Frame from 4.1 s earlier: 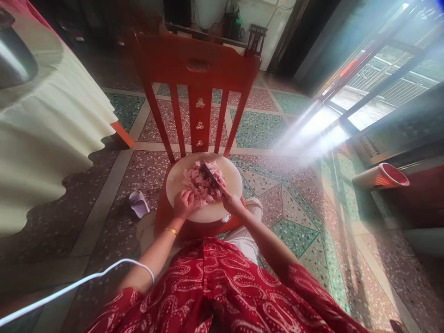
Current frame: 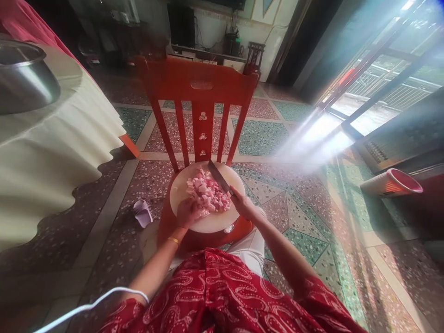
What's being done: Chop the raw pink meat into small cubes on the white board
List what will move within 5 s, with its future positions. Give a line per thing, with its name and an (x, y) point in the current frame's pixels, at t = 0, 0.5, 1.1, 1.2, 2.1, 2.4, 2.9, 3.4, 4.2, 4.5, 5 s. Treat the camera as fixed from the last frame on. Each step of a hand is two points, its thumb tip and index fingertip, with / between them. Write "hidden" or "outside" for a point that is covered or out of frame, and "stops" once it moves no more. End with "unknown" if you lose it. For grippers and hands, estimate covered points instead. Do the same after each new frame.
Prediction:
steel cleaver: (220, 179) (217, 173) (215, 172) (212, 190) (211, 192) (217, 172) (220, 163) (220, 177) (231, 160) (229, 171) (234, 158)
right hand: (231, 196)/(230, 184) (231, 195)/(229, 182) (226, 200)/(225, 185) (224, 206)/(221, 193) (221, 209)/(220, 196) (228, 204)/(228, 199) (230, 196)/(231, 193) (228, 197)/(231, 197) (240, 192)/(241, 192) (240, 194)/(241, 195) (242, 189)/(243, 189)

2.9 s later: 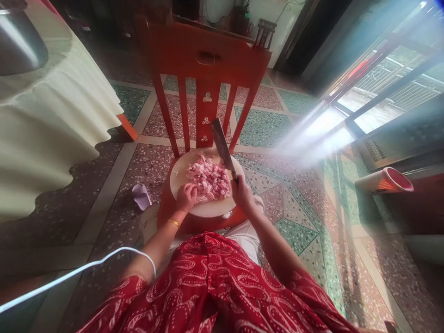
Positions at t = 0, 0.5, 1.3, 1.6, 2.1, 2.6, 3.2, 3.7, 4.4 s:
steel cleaver: (223, 148) (221, 164) (234, 146) (231, 157) (237, 145) (234, 154) (232, 164) (230, 155) (241, 171)
right hand: (232, 182)/(232, 179) (228, 183)/(231, 183) (241, 179)/(242, 179) (240, 181)/(242, 183) (243, 176)/(244, 176) (240, 181)/(242, 182) (242, 183)/(244, 185) (242, 180)/(243, 182) (247, 184)/(246, 192)

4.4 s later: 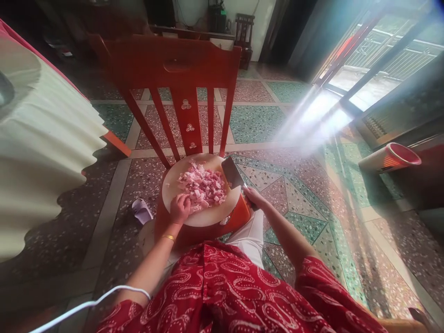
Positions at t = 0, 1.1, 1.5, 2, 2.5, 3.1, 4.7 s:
steel cleaver: (233, 174) (200, 165) (218, 180) (198, 186) (201, 187) (199, 173) (203, 177)
pile of chopped raw pink meat: (203, 187) (203, 187) (205, 188) (189, 197) stops
right hand: (241, 186)/(242, 194) (215, 169)/(223, 171) (238, 195)/(238, 193) (210, 198)/(206, 183) (213, 201)/(209, 188) (216, 196)/(211, 183) (219, 201)/(214, 188)

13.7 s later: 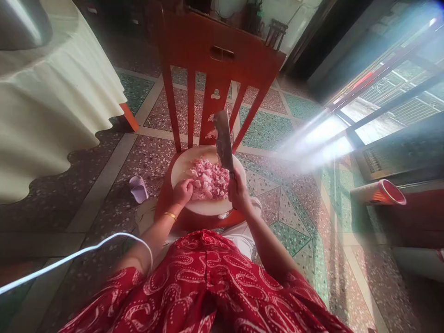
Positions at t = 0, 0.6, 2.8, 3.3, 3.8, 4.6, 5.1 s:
steel cleaver: hidden (214, 177) (220, 152) (219, 145) (216, 175) (219, 148) (221, 158)

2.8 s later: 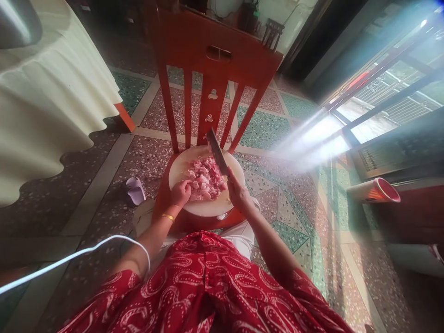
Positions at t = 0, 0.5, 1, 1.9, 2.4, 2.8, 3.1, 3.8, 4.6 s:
steel cleaver: (218, 154) (217, 146) (214, 177) (217, 149) (219, 159) (212, 182) (213, 164) (216, 170) (237, 174)
left hand: (188, 186)/(192, 183) (187, 186)/(192, 183) (188, 186)/(191, 184) (188, 186)/(192, 184) (188, 187)/(192, 185) (181, 196)/(185, 194) (182, 195)/(186, 193) (188, 186)/(191, 184) (188, 185)/(191, 184)
right hand: (227, 183)/(227, 168) (227, 182)/(227, 166) (224, 200)/(223, 188) (228, 193)/(228, 178) (230, 189)/(230, 175) (220, 203)/(220, 189) (226, 198)/(226, 183) (224, 187)/(224, 175) (247, 197)/(248, 191)

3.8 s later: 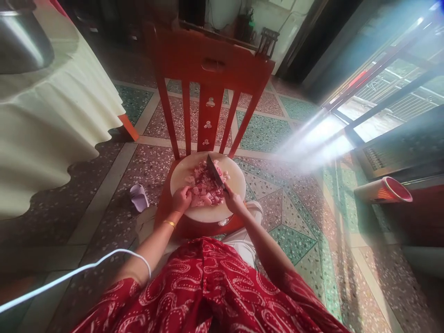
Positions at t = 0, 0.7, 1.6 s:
steel cleaver: (216, 174) (238, 176) (220, 171)
right hand: (224, 190)/(224, 178) (248, 200)/(249, 194) (240, 194)/(236, 184)

